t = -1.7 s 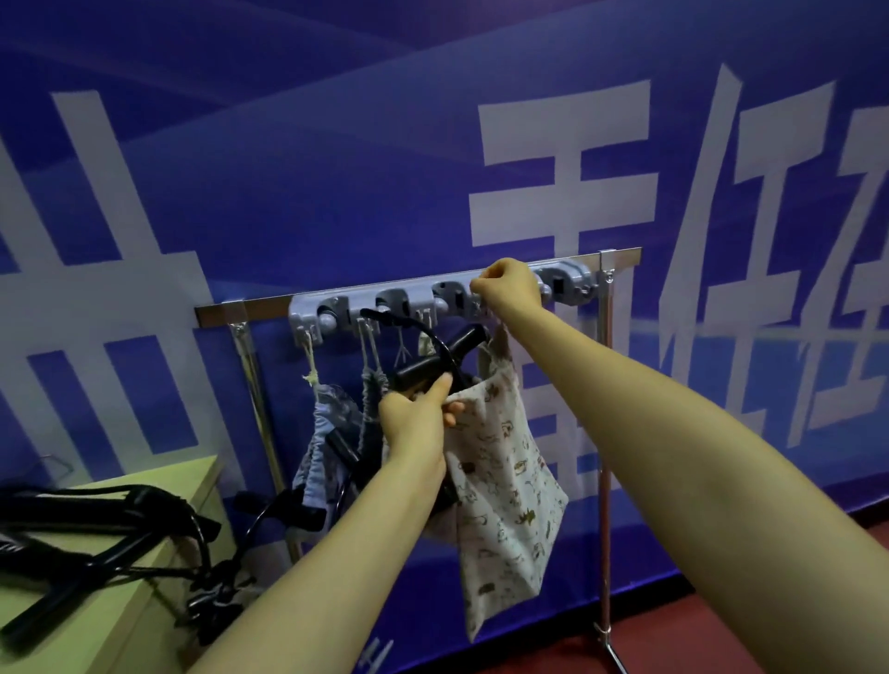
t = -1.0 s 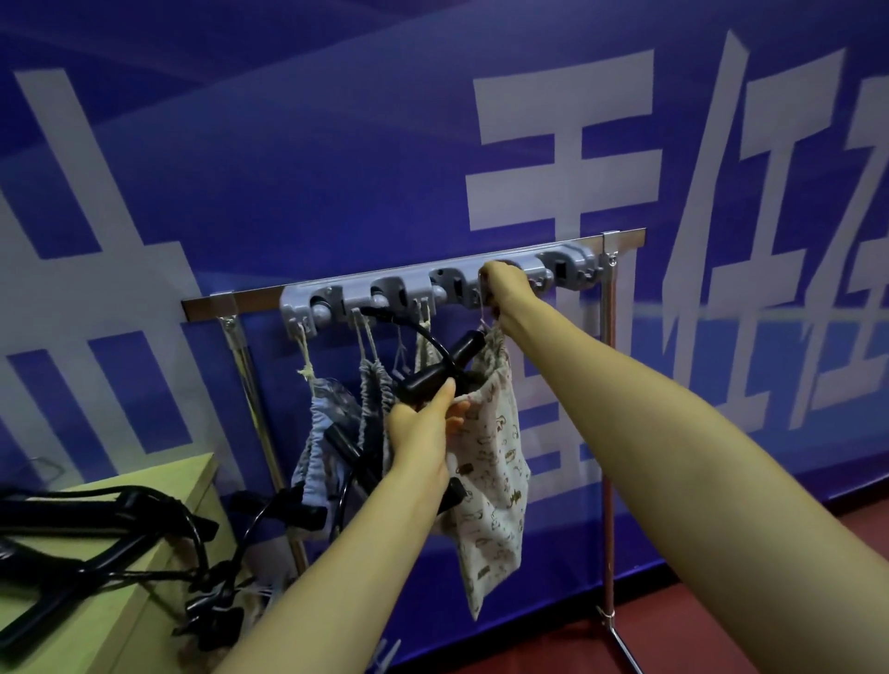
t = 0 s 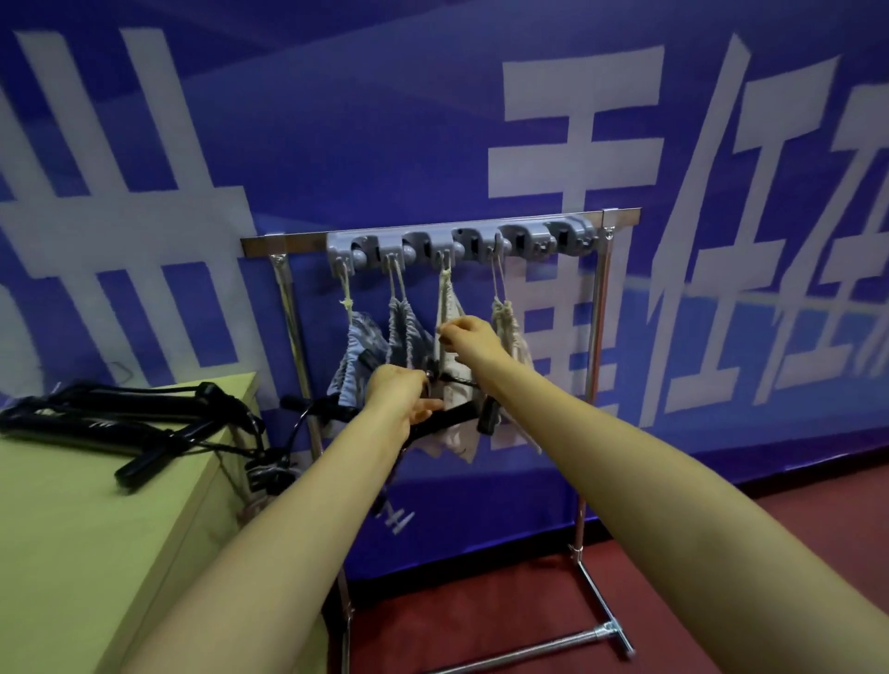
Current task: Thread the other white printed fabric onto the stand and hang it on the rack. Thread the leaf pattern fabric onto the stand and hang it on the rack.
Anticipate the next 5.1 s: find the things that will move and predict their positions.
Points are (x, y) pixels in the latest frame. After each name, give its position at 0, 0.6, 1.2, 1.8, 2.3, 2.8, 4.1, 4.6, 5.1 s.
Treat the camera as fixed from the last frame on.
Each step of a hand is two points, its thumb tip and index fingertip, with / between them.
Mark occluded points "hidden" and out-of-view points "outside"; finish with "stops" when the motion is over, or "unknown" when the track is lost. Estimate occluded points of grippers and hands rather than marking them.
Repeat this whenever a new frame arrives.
left hand: (420, 380)/(430, 378) (39, 512)/(49, 519) outside outside outside outside outside outside outside
right hand: (440, 329)/(436, 337) (83, 440)/(86, 456) outside outside outside outside outside outside outside

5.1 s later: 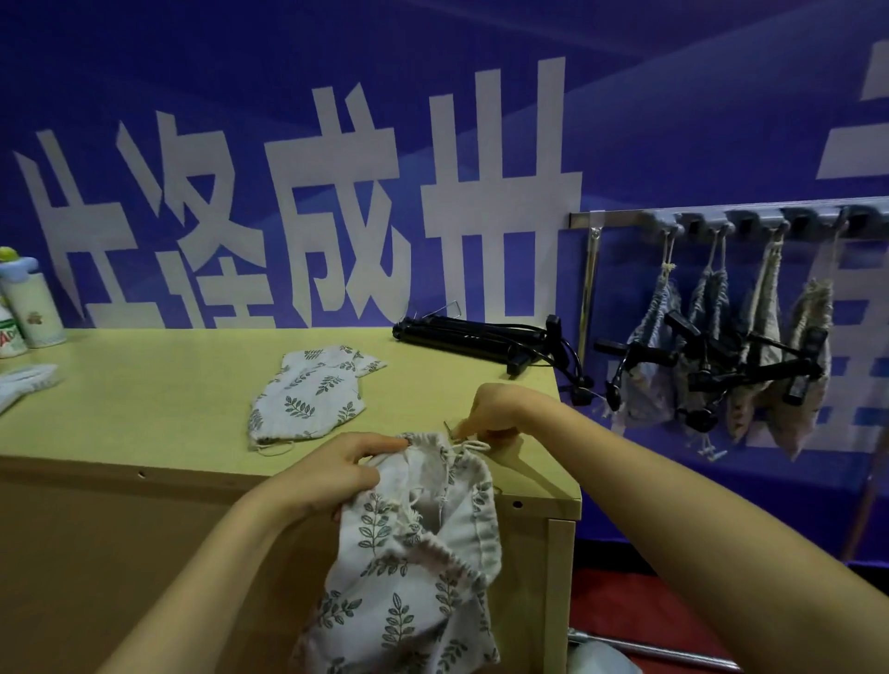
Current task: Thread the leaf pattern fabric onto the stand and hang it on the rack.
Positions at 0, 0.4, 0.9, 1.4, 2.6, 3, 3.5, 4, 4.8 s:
white leaf-pattern drawstring bag: (410, 563) (417, 562) (445, 585) (628, 552) (567, 419) (569, 417) (583, 426) (572, 424) (582, 417)
black hand pump: (456, 342) (456, 342) (456, 342) (456, 342) (460, 338) (460, 315) (448, 303) (418, 285) (457, 234)
small metal needle: (449, 429) (453, 398) hidden hidden hidden hidden hidden hidden hidden
left hand: (376, 478)/(413, 440) (381, 479)/(426, 442) (435, 463)/(487, 430) (633, 430)/(686, 385) (518, 386)/(523, 345) (522, 385)/(528, 342) (528, 383)/(531, 346) (513, 385)/(529, 369) (520, 365)/(529, 335)
right hand: (454, 432)/(485, 432) (454, 405)/(458, 410) (474, 488)/(457, 499) (649, 460)/(646, 462) (500, 361)/(506, 354) (500, 332)/(510, 323) (507, 324)/(512, 310) (468, 318)/(472, 317) (562, 254)/(561, 237)

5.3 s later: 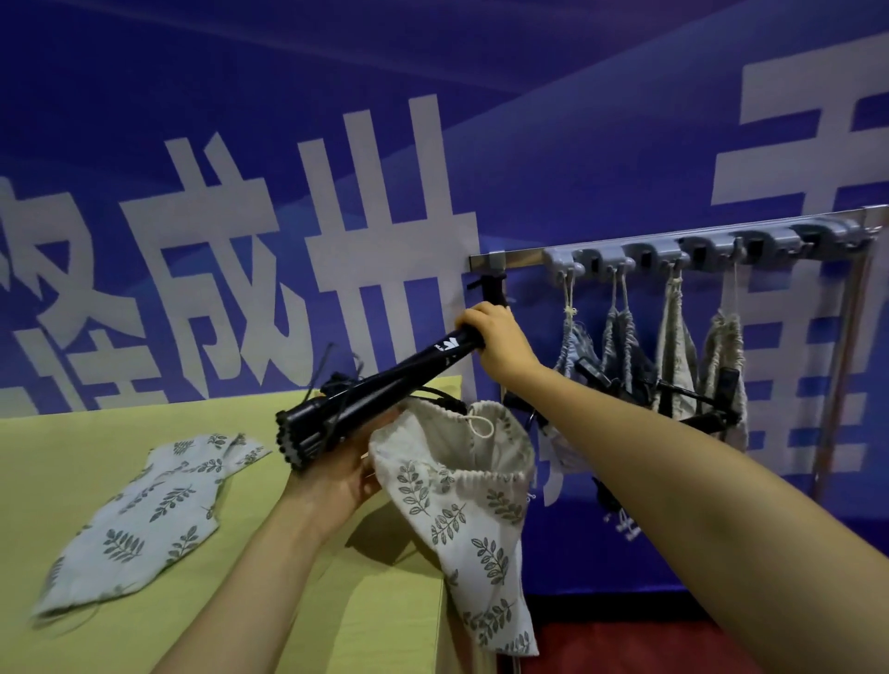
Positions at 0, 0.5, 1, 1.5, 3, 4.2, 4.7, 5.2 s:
white leaf-pattern drawstring bag: (479, 510) (490, 502) (491, 522) (480, 518) (632, 529) (828, 410) (807, 420) (795, 407)
black hand pump: (386, 389) (431, 395) (463, 351) (447, 351) (617, 378) (792, 310) (805, 333) (812, 411)
right hand: (486, 338)/(461, 328) (461, 344)/(473, 340) (447, 307)/(445, 309) (423, 347)/(441, 313) (666, 342)/(681, 367) (793, 230)/(788, 237) (799, 237)/(790, 250) (723, 254)/(713, 269)

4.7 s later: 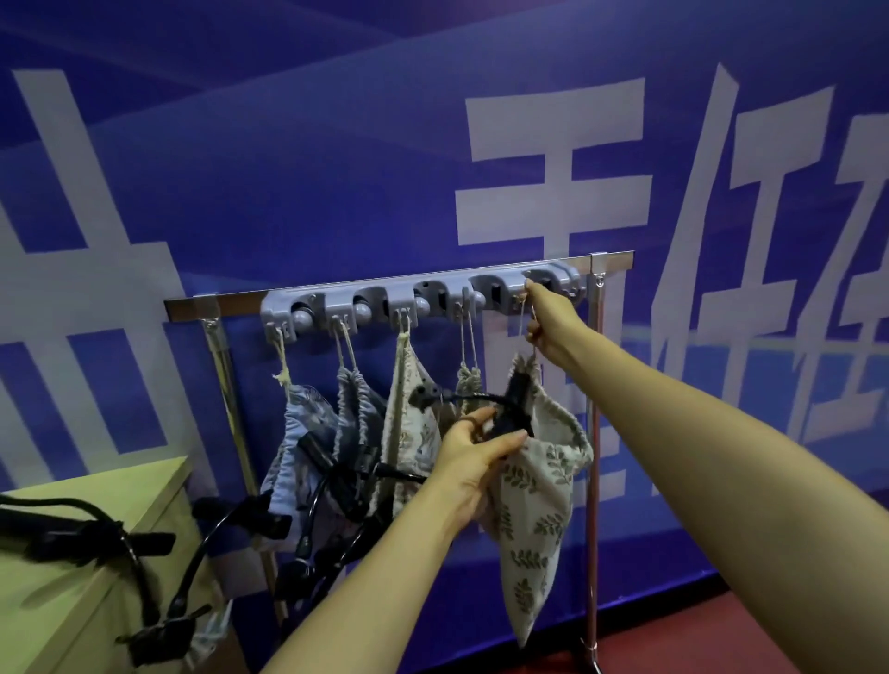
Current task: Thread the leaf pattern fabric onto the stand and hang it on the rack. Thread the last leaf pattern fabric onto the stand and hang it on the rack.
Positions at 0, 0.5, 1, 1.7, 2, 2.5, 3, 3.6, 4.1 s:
white leaf-pattern drawstring bag: (535, 493) (512, 487) stops
black hand pump: (514, 403) (505, 505) stops
left hand: (524, 434)/(506, 405) (487, 456)/(486, 473) outside outside outside outside outside outside outside
right hand: (527, 285)/(520, 299) (429, 310)/(425, 327) outside outside outside outside (31, 471)/outside outside outside

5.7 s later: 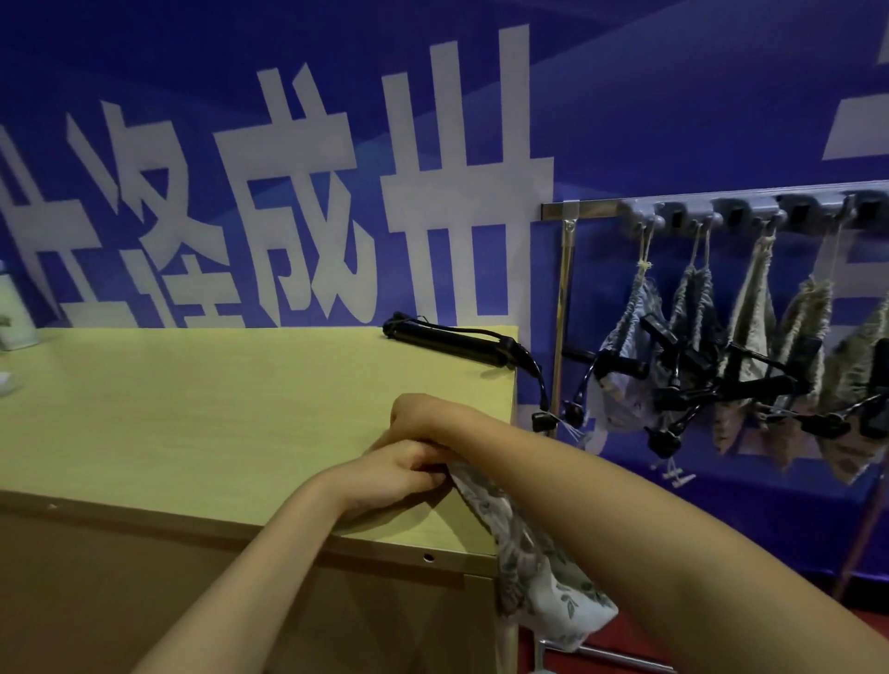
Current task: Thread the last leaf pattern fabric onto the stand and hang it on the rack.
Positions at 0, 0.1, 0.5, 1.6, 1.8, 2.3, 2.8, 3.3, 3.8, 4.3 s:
white leaf-pattern drawstring bag: hidden hidden (532, 540) (541, 485) (536, 473) (526, 458) (534, 455) (538, 489) (565, 504) (571, 487)
black hand pump: (449, 342) (449, 342) (449, 342) (449, 342) (468, 321) (460, 322) (528, 284) (711, 279) outside outside

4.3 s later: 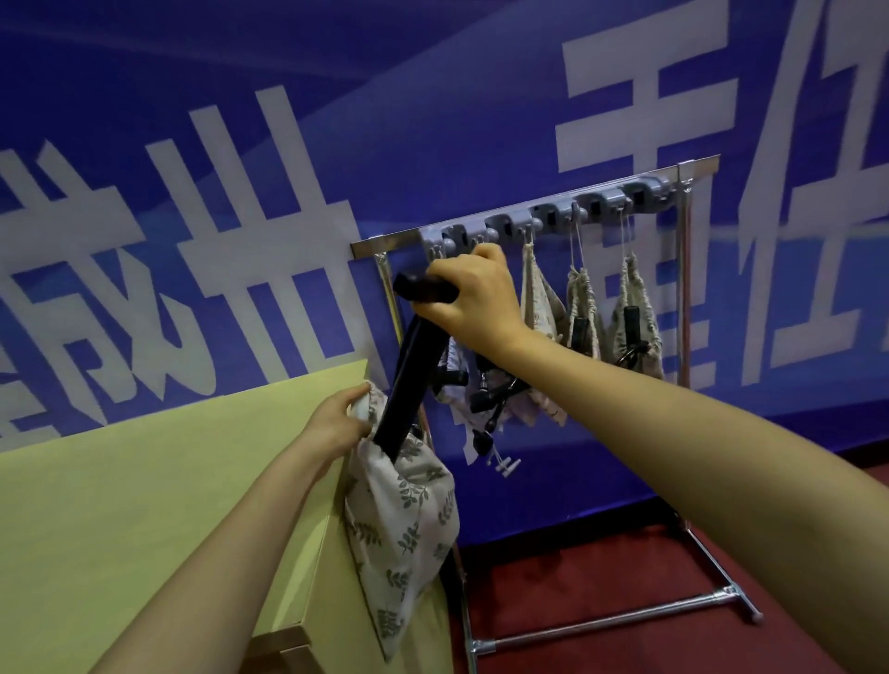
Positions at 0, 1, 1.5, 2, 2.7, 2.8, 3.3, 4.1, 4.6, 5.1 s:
white leaf-pattern drawstring bag: (400, 514) (414, 490) (409, 505) (426, 474) (518, 486) (542, 484) (648, 473) (709, 380) (710, 336) (689, 314)
black hand pump: (414, 375) (372, 364) (367, 373) (350, 382) (443, 356) (464, 347) (568, 327) (648, 284) (668, 277) (645, 260)
left hand: (367, 427)/(370, 381) (393, 366)/(374, 362) (392, 375)/(390, 371) (372, 376)/(360, 375) (461, 357)/(459, 357) (483, 348)/(481, 349) (589, 327)/(581, 328) (664, 289)/(668, 294) (688, 278)/(689, 287) (659, 255)/(668, 268)
right hand: (413, 288)/(436, 297) (422, 380)/(423, 385) (400, 425)/(404, 414) (465, 361)/(459, 371) (520, 359)/(516, 360) (543, 364)/(545, 359) (680, 318)/(691, 356) (744, 252)/(736, 265) (733, 185)/(727, 180) (677, 176)/(660, 173)

